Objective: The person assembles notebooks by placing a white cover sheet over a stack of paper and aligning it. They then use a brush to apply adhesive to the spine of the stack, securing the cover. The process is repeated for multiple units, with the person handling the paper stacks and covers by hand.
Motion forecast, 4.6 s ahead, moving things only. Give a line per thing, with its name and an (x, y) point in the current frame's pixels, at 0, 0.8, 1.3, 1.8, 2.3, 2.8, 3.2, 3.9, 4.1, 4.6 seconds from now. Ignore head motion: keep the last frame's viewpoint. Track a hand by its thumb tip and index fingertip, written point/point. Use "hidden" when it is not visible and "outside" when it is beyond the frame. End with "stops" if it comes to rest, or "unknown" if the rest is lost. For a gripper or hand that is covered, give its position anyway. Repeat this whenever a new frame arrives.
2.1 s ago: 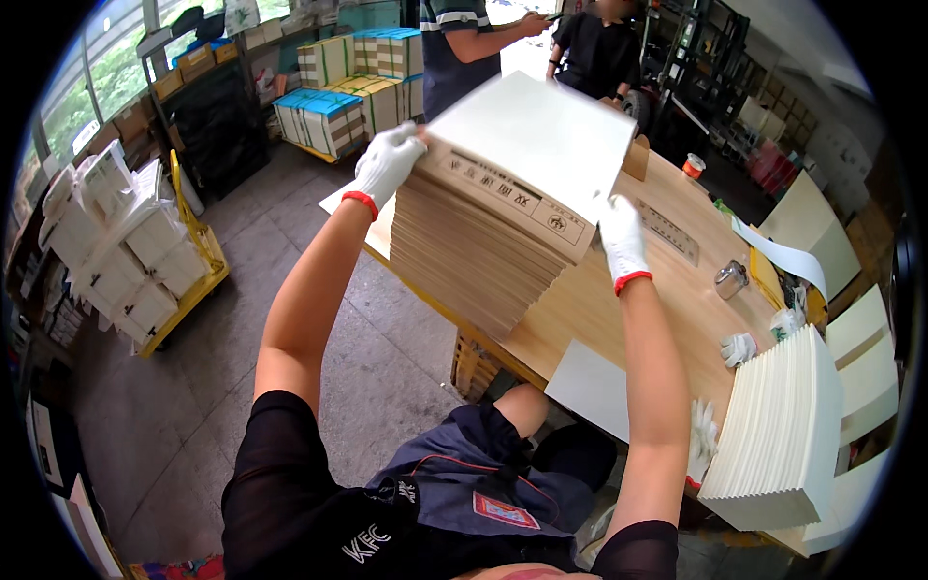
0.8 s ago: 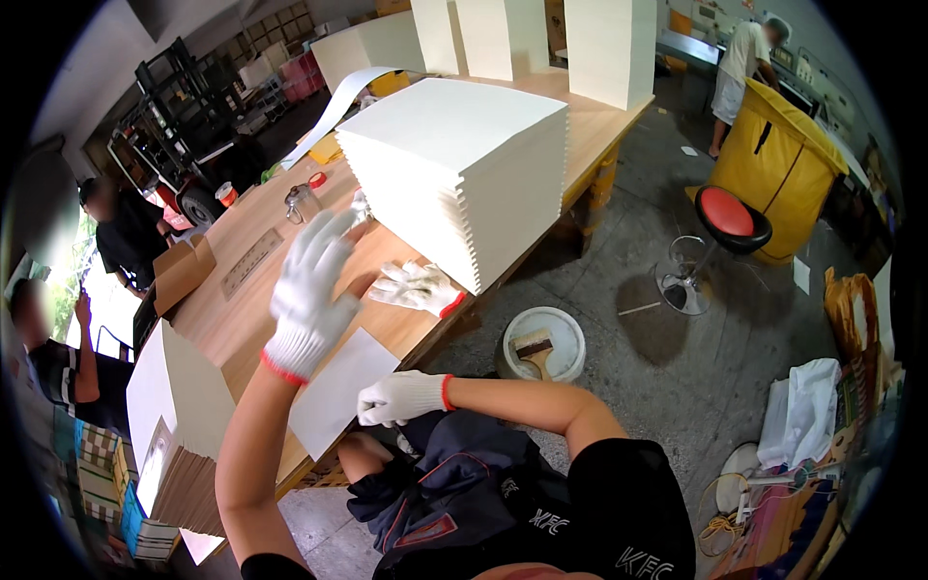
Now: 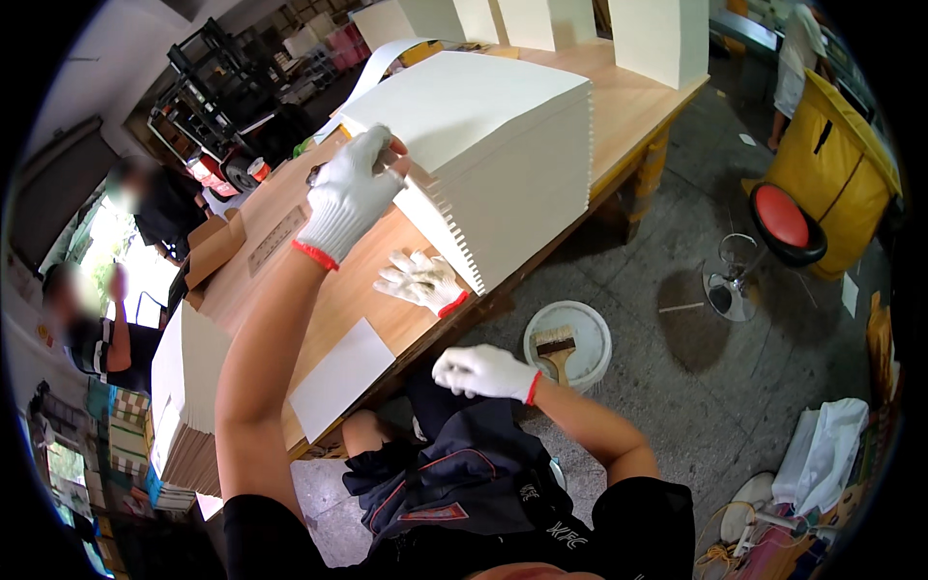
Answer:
wide wooden-handled glue brush: (555, 349) (555, 349) (555, 349) (560, 355) (593, 322) (596, 306) (574, 366) (592, 347) (597, 344) (576, 368)
round white bucket lid: (567, 345) (567, 345) (567, 345) (567, 345) (578, 355) (624, 392) (600, 462) (604, 443) (604, 443) (602, 456)
left hand: (414, 171)/(398, 155) (580, 85)/(570, 76) (501, 76)/(515, 61) (522, 362)/(527, 361) (552, 382)/(528, 379) (582, 392)/(578, 374) (585, 427)/(591, 419) (580, 421)/(586, 405) (578, 421)/(583, 406) (586, 422)/(596, 404)
right hand: (447, 373)/(444, 374) (509, 348)/(498, 348) (526, 356)/(518, 357) (559, 400)/(576, 365) (607, 350)/(605, 350) (608, 337)/(610, 325) (577, 371)/(578, 366) (612, 364)/(612, 355) (612, 363)/(612, 356) (583, 369)/(584, 363)

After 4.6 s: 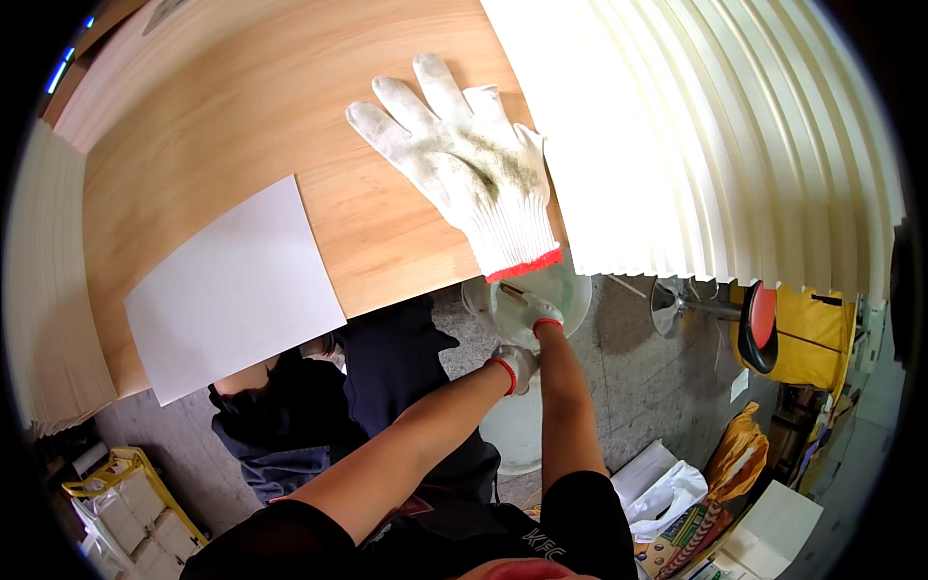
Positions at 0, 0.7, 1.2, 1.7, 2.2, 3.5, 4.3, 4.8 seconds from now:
wide wooden-handled glue brush: (516, 296) (573, 314) (515, 287) (563, 318) (568, 329) (621, 323) (781, 263) (774, 202)
round white bucket lid: (515, 425) (519, 408) (504, 421) (515, 412) (530, 395) (543, 302) (604, 350) (604, 350)
left hand: (516, 384)/(531, 364) (506, 376)/(513, 354) (507, 382)/(518, 358) (502, 382)/(507, 353) (506, 367)/(507, 334) (504, 298)/(492, 274) unknown
right hand: (526, 304)/(527, 295) (579, 366)/(578, 342) (519, 300)/(521, 296) (581, 363)/(571, 345) (573, 369)/(557, 397) (597, 371)/(611, 343) (748, 332)/(788, 330) (773, 273)/(789, 249)

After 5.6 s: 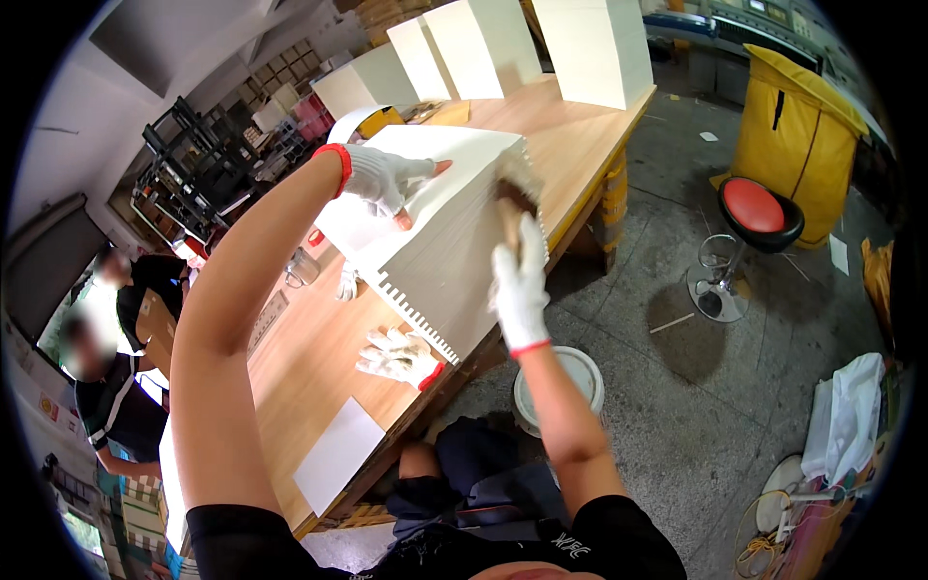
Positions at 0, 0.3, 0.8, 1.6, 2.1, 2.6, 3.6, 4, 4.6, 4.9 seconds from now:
wide wooden-handled glue brush: (513, 202) (528, 188) (523, 237) (466, 289) (458, 294) (395, 347) (468, 295) (524, 296) (467, 259) (538, 215)
right hand: (501, 248)/(521, 219) (511, 241)/(533, 214) (516, 286)/(536, 252) (461, 344)/(479, 308) (452, 354)/(472, 309) (415, 407)/(420, 363) (488, 336)/(485, 305) (544, 334)/(567, 280) (542, 256)/(487, 264) (562, 251)/(552, 216)

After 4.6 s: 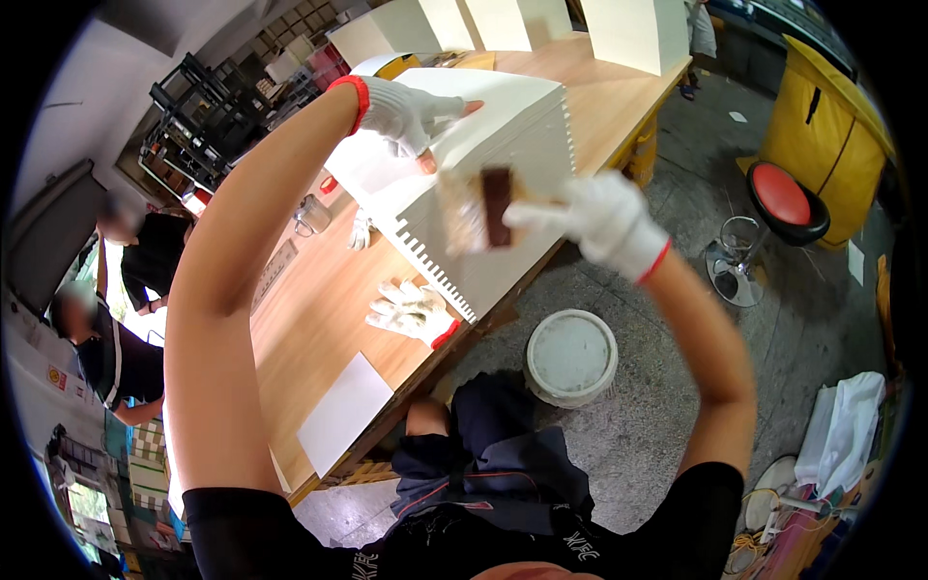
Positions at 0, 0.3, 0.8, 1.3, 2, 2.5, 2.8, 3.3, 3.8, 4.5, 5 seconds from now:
wide wooden-handled glue brush: (494, 209) (571, 169) (544, 188) (423, 331) (478, 330) (595, 199) (438, 268) (442, 312) (468, 293) (535, 226) (547, 311)
left hand: (422, 181)/(472, 111) (427, 185)/(472, 110) (427, 185)/(476, 112) (430, 189)/(482, 114) (455, 169)/(499, 99) (461, 166)/(503, 105) (442, 173)/(487, 104) (436, 165)/(487, 100) (427, 171)/(480, 100) (431, 173)/(476, 104) (432, 164)/(458, 120)
right hand: (575, 212)/(516, 215) (593, 210)/(586, 172) (545, 234)/(559, 195) (432, 386)/(446, 335) (489, 378)/(492, 329) (578, 242)/(610, 190) (432, 334)/(449, 279) (441, 366)/(464, 315) (477, 340)/(487, 299) (534, 269)/(552, 226) (546, 349)/(557, 315)

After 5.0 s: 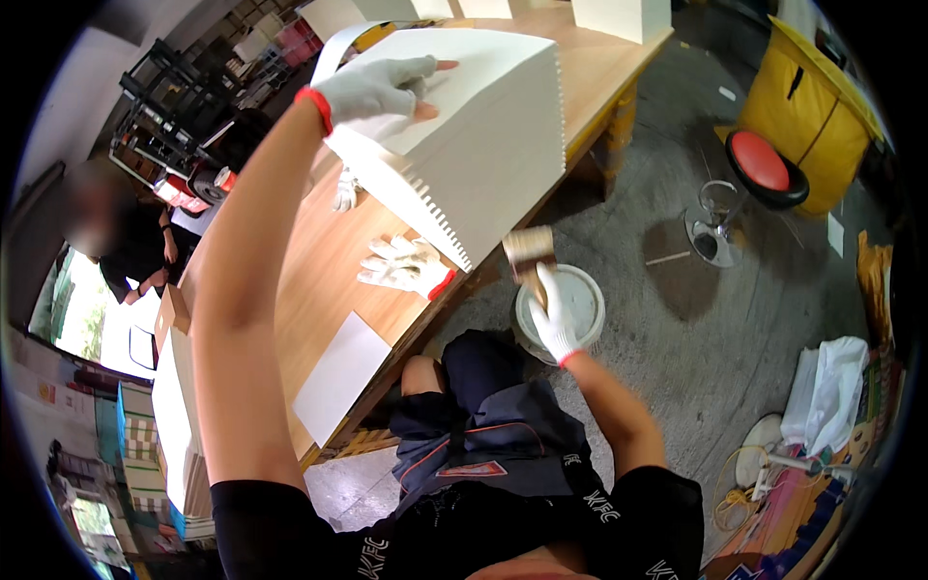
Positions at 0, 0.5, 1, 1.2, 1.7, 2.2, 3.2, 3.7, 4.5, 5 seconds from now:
wide wooden-handled glue brush: (532, 262) (561, 313) (554, 330) stops
thin block of cream paper sheets: (435, 80) (435, 80) (414, 71) (414, 71) (420, 58) (368, 87) (300, 338) stops
left hand: (424, 113)/(448, 72) (361, 173)/(371, 149) (374, 178)/(384, 138) (373, 172)/(383, 144) (367, 88)/(385, 98) (297, 158)/(320, 155) (315, 413)/(283, 407) (330, 423)/(295, 411) stops
right hand: (533, 300)/(543, 265) (547, 332)/(557, 302) (532, 362)/(535, 341) (528, 354)/(527, 335) (446, 152)/(420, 126) (505, 101)/(489, 106) (369, 315)/(363, 287) (383, 335)/(372, 310) (364, 298)/(368, 288) (332, 302)/(363, 292)

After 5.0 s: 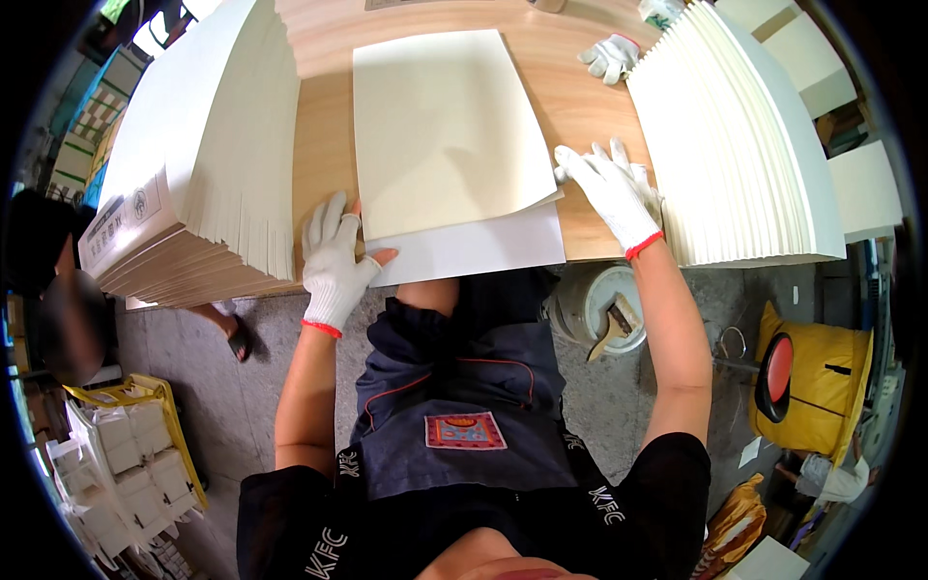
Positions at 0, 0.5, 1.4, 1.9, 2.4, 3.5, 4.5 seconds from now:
thin block of cream paper sheets: (447, 133) (457, 128) (449, 119) (456, 127) (447, 123) (461, 127) (464, 124)
left hand: (387, 253)/(356, 209) (391, 247)/(358, 201) (510, 181)/(519, 159) (457, 80)/(442, 71) (422, 43)/(403, 48) (419, 223)/(402, 170) (540, 193)/(550, 199)
right hand: (557, 158)/(565, 169) (568, 184)/(552, 157) (559, 156)/(540, 148) (512, 192)/(526, 189) (517, 100)/(524, 116) (567, 178)/(566, 168) (596, 184)/(589, 176)

